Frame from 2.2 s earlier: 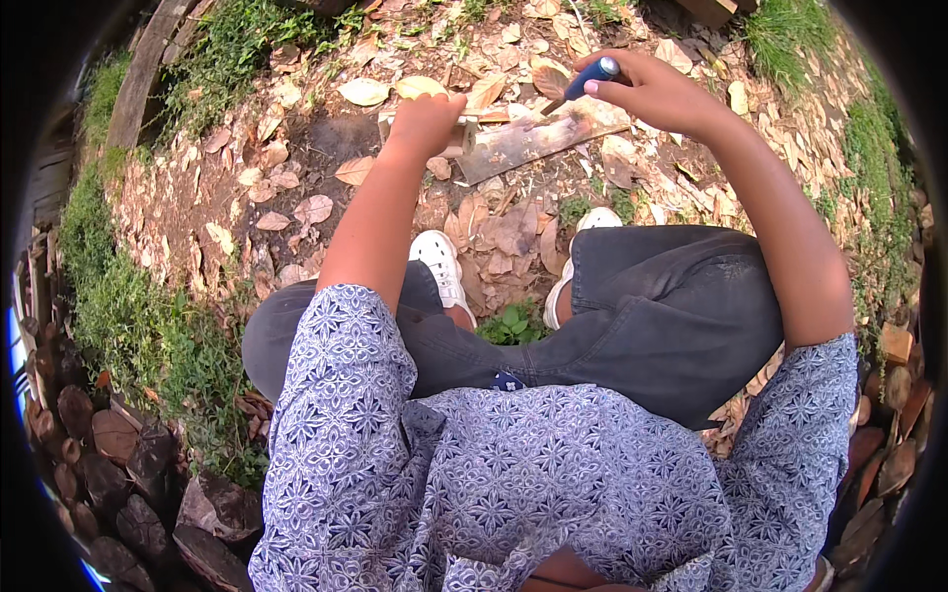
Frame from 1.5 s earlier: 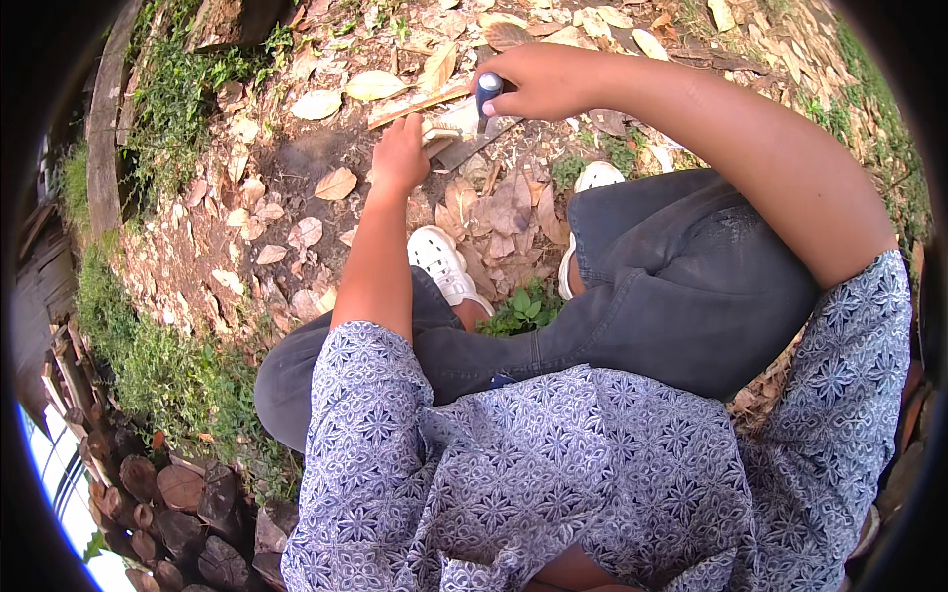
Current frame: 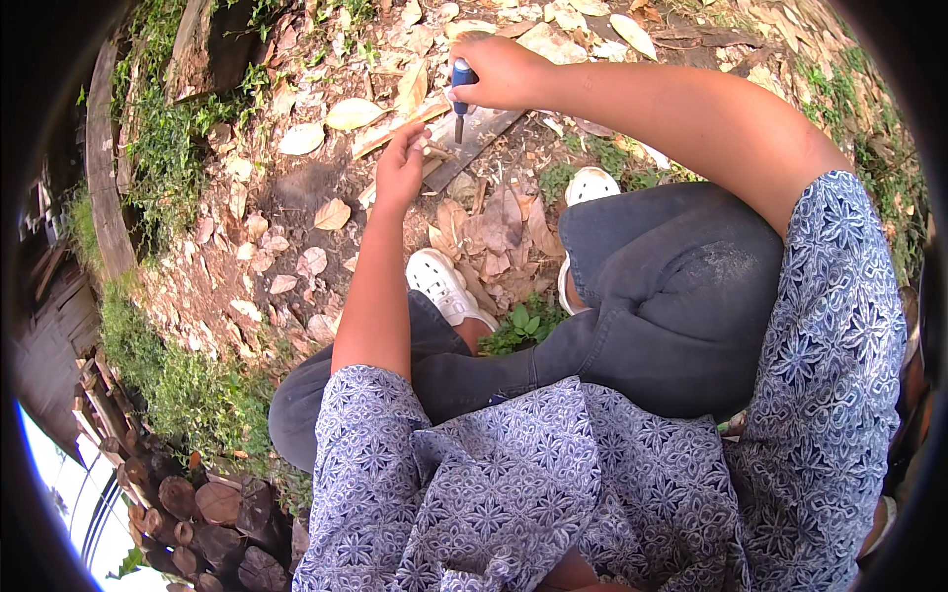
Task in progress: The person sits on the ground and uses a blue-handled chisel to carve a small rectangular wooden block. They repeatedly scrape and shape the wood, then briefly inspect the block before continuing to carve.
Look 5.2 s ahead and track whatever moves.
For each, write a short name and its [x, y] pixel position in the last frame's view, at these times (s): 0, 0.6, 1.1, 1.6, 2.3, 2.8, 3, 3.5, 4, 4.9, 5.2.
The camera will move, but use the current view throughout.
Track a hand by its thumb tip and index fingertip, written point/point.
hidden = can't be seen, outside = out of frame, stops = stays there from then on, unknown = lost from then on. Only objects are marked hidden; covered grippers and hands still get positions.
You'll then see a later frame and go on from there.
blue-handled chisel: [462, 95] [448, 97] [446, 97] [416, 86] [424, 92] [442, 87] [426, 96] [428, 94] [427, 100] [406, 101] [410, 100]
green-handled hammer: hidden hidden hidden hidden [668, 281] [729, 161] outside outside [515, 54] [493, 11] [504, 20]
small rectangular wooden block: [415, 160] [416, 163] [375, 182] stops
left hand: [419, 144]/[422, 125] [418, 149]/[421, 123] [448, 128]/[442, 111] [436, 118]/[436, 110] [428, 119]/[431, 110] [442, 123]/[443, 110] [437, 129]/[439, 115] [433, 129]/[434, 120] [433, 131]/[434, 121] [428, 132]/[429, 124] [426, 126]/[429, 117]
right hand: [453, 95]/[461, 73] [444, 87]/[464, 69] [440, 87]/[463, 92] [667, 71]/[668, 63] [656, 299]/[671, 297] [723, 172]/[722, 158] [608, 4]/[613, 11] outside [494, 34]/[496, 31] [481, 20]/[489, 28] [487, 18]/[491, 27]

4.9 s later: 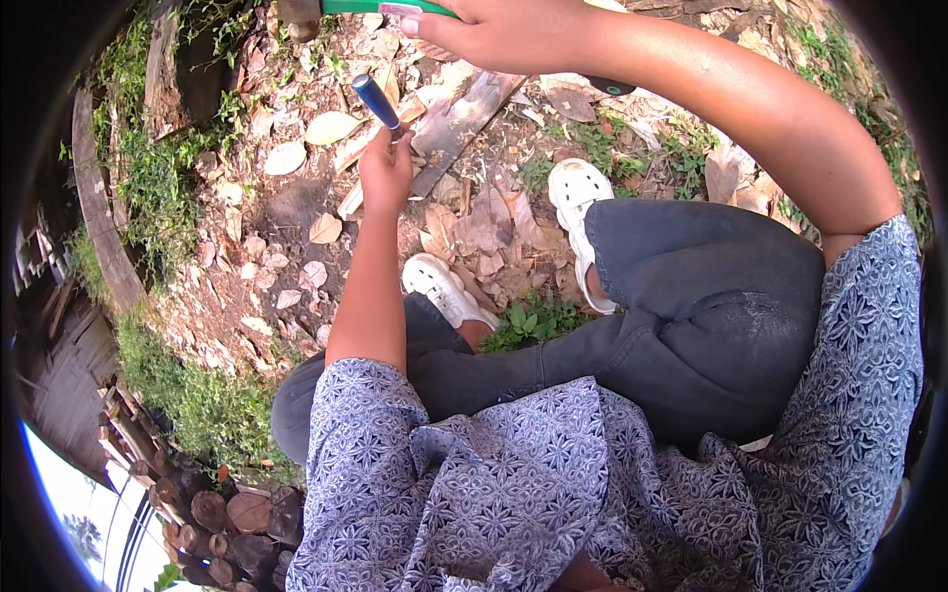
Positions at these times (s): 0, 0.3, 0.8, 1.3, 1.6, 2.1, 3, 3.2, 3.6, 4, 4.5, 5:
blue-handled chisel: [381, 108] [385, 106] [375, 96] [392, 98] [407, 106] [393, 107] [388, 109] [393, 106] [391, 115] [392, 109] [405, 133] [381, 106]
green-handled hammer: [437, 12] [451, 20] [463, 27] [443, 32] [417, 54] [391, 60] [489, 44] [479, 52] [472, 55] [449, 23] [477, 76] [475, 42]
right hand: [424, 25]/[438, 30] [431, 22]/[441, 29] [442, 28]/[451, 36] [406, 42]/[416, 35] [383, 79]/[400, 65] [363, 75]/[381, 60] [464, 37]/[465, 44] [454, 50]/[468, 53] [445, 57]/[459, 51] [422, 50]/[443, 44] [449, 81]/[466, 74] [459, 49]/[470, 60]

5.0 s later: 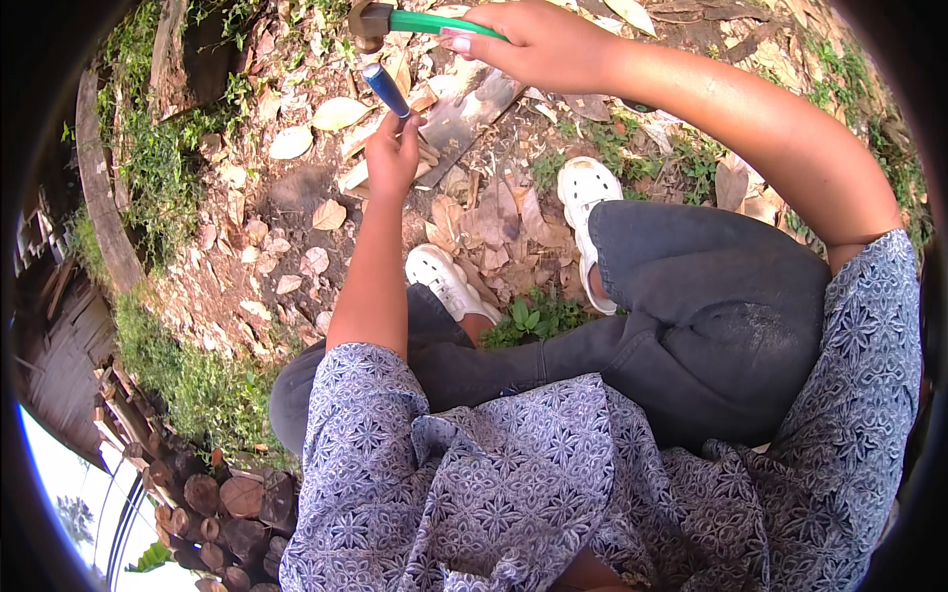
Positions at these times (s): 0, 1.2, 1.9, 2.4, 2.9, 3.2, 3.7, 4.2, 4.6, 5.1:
blue-handled chisel: [390, 95] [440, 114] [471, 105] [469, 94] [457, 90] [453, 95] [445, 92] [443, 88] [443, 84] [431, 84]
green-handled hammer: [492, 36] [443, 63] [495, 53] [503, 44] [486, 38] [480, 43] [475, 49] [469, 39] [463, 37] [438, 32]
small rectangular wooden block: [382, 166] [396, 187] [399, 166] [408, 166] [406, 167] [405, 169] [389, 172] [373, 169] stops
left hand: [415, 120]/[416, 118] [416, 176]/[398, 146] [436, 146]/[420, 131] [443, 157]/[432, 141] [441, 151]/[429, 137] [445, 149]/[431, 130] [438, 130]/[433, 112] [434, 121]/[432, 112] [439, 122]/[432, 109] [437, 120]/[429, 105]
right hand: [476, 41]/[486, 53] [424, 93]/[427, 71] [478, 72]/[471, 49] [472, 53]/[444, 32] [464, 48]/[457, 42] [457, 55]/[452, 46] [445, 54]/[443, 39] [446, 44]/[443, 41] [435, 44]/[433, 37] [432, 50]/[437, 50]

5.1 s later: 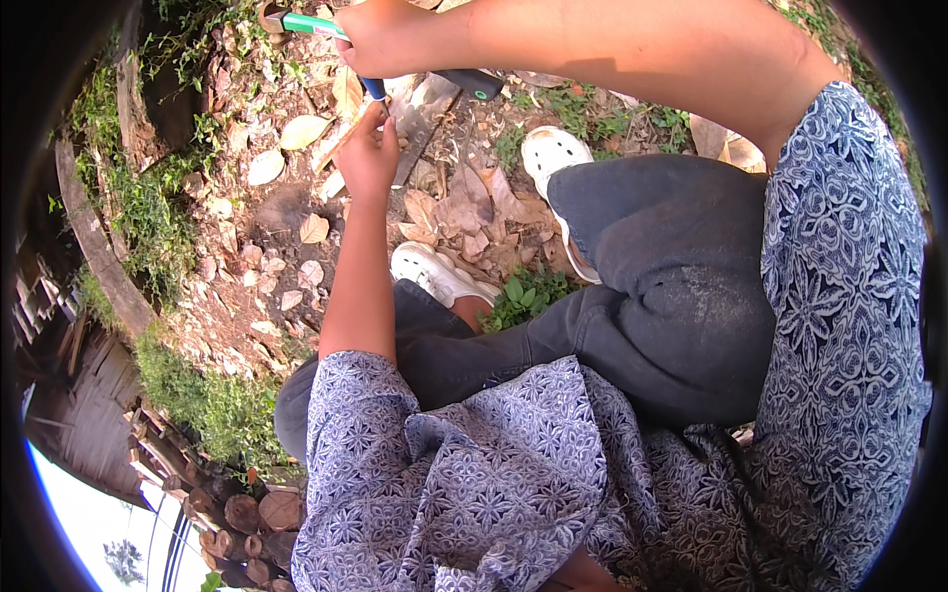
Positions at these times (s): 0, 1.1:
green-handled hammer: [363, 38] [580, 62]
right hand: [360, 57]/[367, 55] [422, 3]/[438, 9]

